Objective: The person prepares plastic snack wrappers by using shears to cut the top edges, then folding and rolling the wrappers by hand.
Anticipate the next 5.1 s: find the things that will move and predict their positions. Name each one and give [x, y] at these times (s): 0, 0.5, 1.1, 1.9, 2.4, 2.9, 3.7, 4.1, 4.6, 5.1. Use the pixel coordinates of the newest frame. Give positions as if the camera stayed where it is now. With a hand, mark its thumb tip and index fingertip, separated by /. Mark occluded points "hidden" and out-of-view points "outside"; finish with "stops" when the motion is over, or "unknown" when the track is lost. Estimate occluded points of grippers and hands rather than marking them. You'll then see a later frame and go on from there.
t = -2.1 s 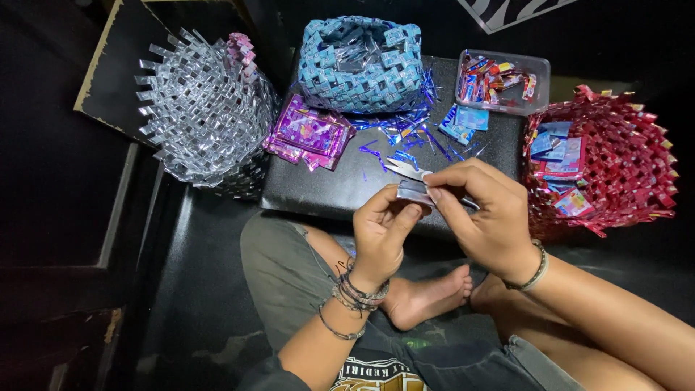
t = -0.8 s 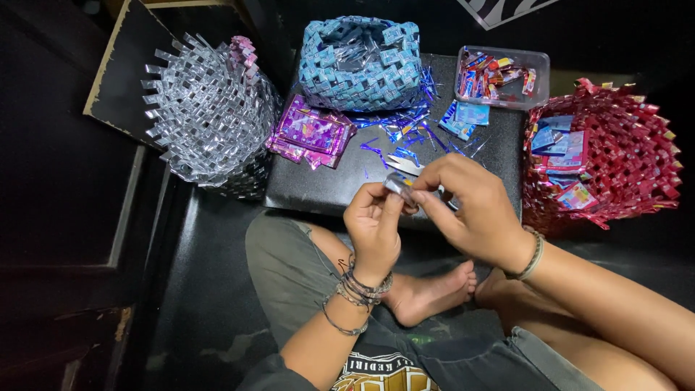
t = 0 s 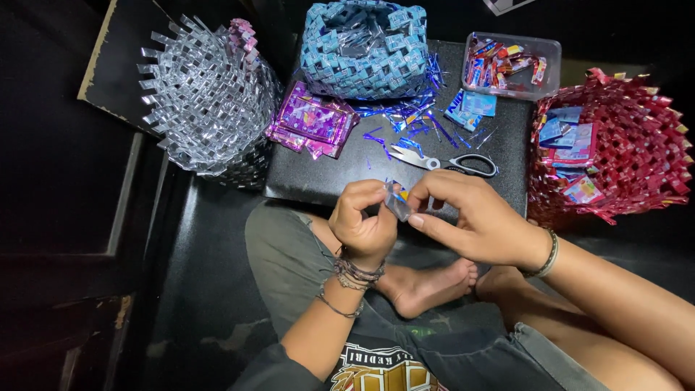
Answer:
small silver foil wrapper: [397, 201] [407, 196] [461, 198] [466, 194] [461, 212] [432, 253] [428, 234] [418, 215] [419, 212] [420, 209]
left hand: [396, 179]/[388, 195] [390, 177]/[388, 182] [442, 190]/[440, 195] [448, 200]/[442, 191] [442, 221]/[441, 211] [397, 267]/[406, 251] [402, 232]/[404, 227] [397, 213]/[397, 213] [419, 220]/[408, 214] [405, 211]/[400, 217]
right hand: [412, 219]/[412, 214] [416, 223]/[427, 202] [466, 188]/[493, 185] [474, 199]/[486, 195] [469, 211]/[486, 209] [449, 266]/[461, 261] [456, 236]/[456, 245] [444, 220]/[442, 224] [437, 217]/[436, 219] [441, 216]/[443, 226]

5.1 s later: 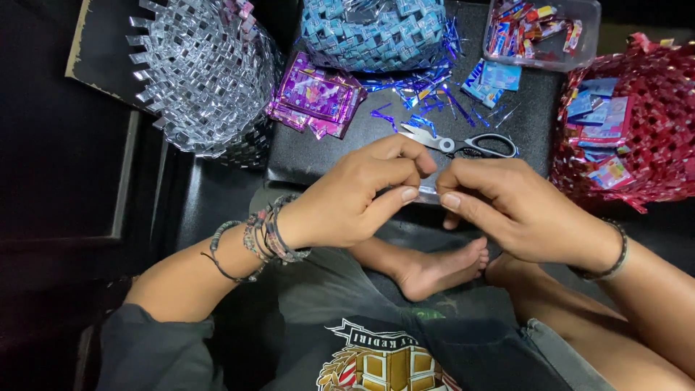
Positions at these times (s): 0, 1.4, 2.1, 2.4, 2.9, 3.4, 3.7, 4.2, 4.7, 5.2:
small silver foil wrapper: [428, 192] [401, 181] [429, 163] [436, 172] [447, 173] [437, 163] [442, 158] [447, 142] [444, 154] [440, 165]
left hand: [411, 195]/[405, 201] [379, 189]/[381, 188] [431, 176]/[427, 162] [429, 185]/[428, 136] [434, 177]/[435, 161] [431, 167]/[434, 166] [433, 163]/[431, 158] [430, 156]/[433, 149] [431, 163]/[431, 163] [421, 172]/[425, 176]
right hand: [450, 200]/[452, 210] [469, 180]/[461, 174] [442, 185]/[438, 156] [464, 190]/[449, 167] [476, 168]/[455, 160] [444, 169]/[449, 170] [453, 167]/[459, 167] [469, 150]/[474, 119] [458, 151]/[456, 156] [462, 142]/[463, 175]

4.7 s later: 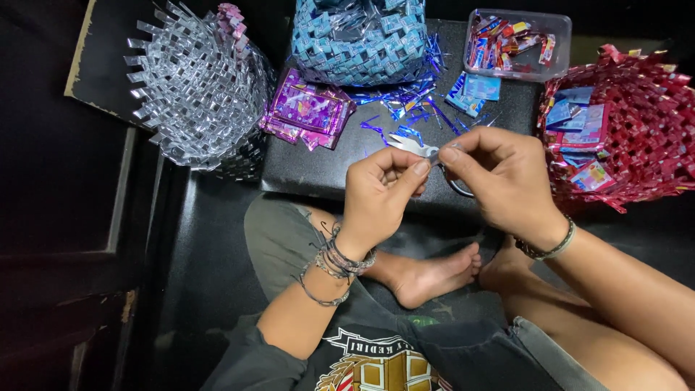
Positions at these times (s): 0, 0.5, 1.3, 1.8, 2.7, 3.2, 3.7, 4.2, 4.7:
left hand: [422, 170]/[422, 169] [413, 178]/[418, 183] [417, 180]/[417, 200] [440, 184]/[443, 210] [434, 183]/[448, 212] [431, 182]/[447, 208] [430, 172]/[434, 182] [431, 173]/[440, 188] [427, 181]/[434, 197]
right hand: [448, 158]/[446, 162] [451, 148]/[454, 180] [444, 180]/[425, 162] [441, 177]/[446, 180] [463, 139]/[451, 177] [435, 164]/[440, 176] [437, 153]/[442, 171] [455, 142]/[446, 167] [432, 167]/[436, 174]

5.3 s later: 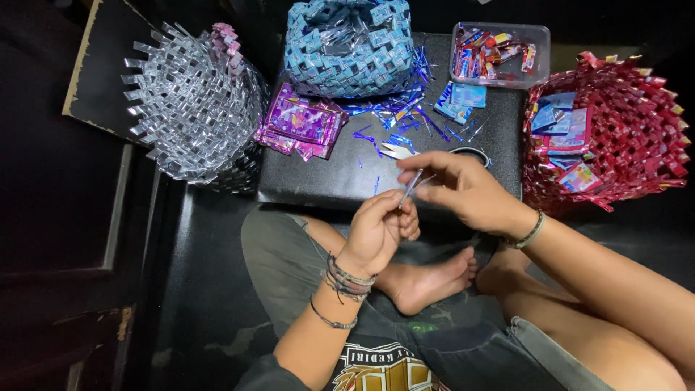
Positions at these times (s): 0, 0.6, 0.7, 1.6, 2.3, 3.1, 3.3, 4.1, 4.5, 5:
small silver foil wrapper: [410, 188] [416, 190] [418, 188] [401, 178] [404, 177] [400, 188] [403, 184] [403, 183] [399, 177] [391, 191]
left hand: [399, 192]/[405, 208] [414, 198]/[419, 223] [416, 199]/[422, 224] [388, 187]/[392, 214] [402, 193]/[414, 217] [395, 197]/[413, 222] [395, 198]/[411, 225] [395, 187]/[404, 207] [389, 189]/[397, 209] [375, 186]/[392, 199]
right hand: [417, 195]/[399, 167] [412, 197]/[411, 195] [410, 195]/[411, 195] [435, 161]/[424, 146] [399, 188]/[402, 191] [405, 166]/[405, 193] [415, 150]/[405, 183] [402, 169]/[410, 190] [436, 122]/[415, 168] [406, 176]/[403, 186]

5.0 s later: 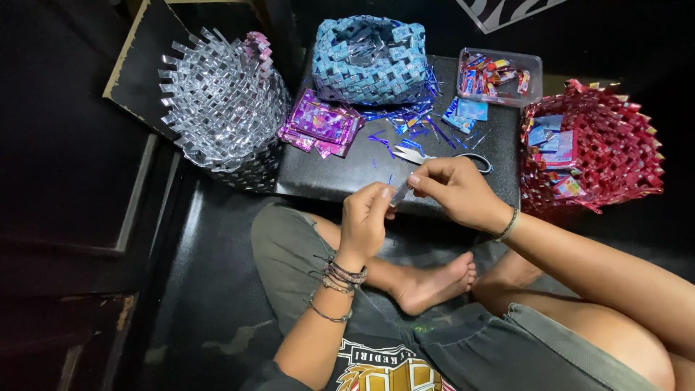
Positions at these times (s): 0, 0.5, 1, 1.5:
small silver foil wrapper: [400, 194] [405, 191] [399, 186] [382, 59]
left hand: [386, 187]/[400, 202] [396, 195]/[406, 206] [388, 188]/[396, 208] [384, 65]/[373, 81]

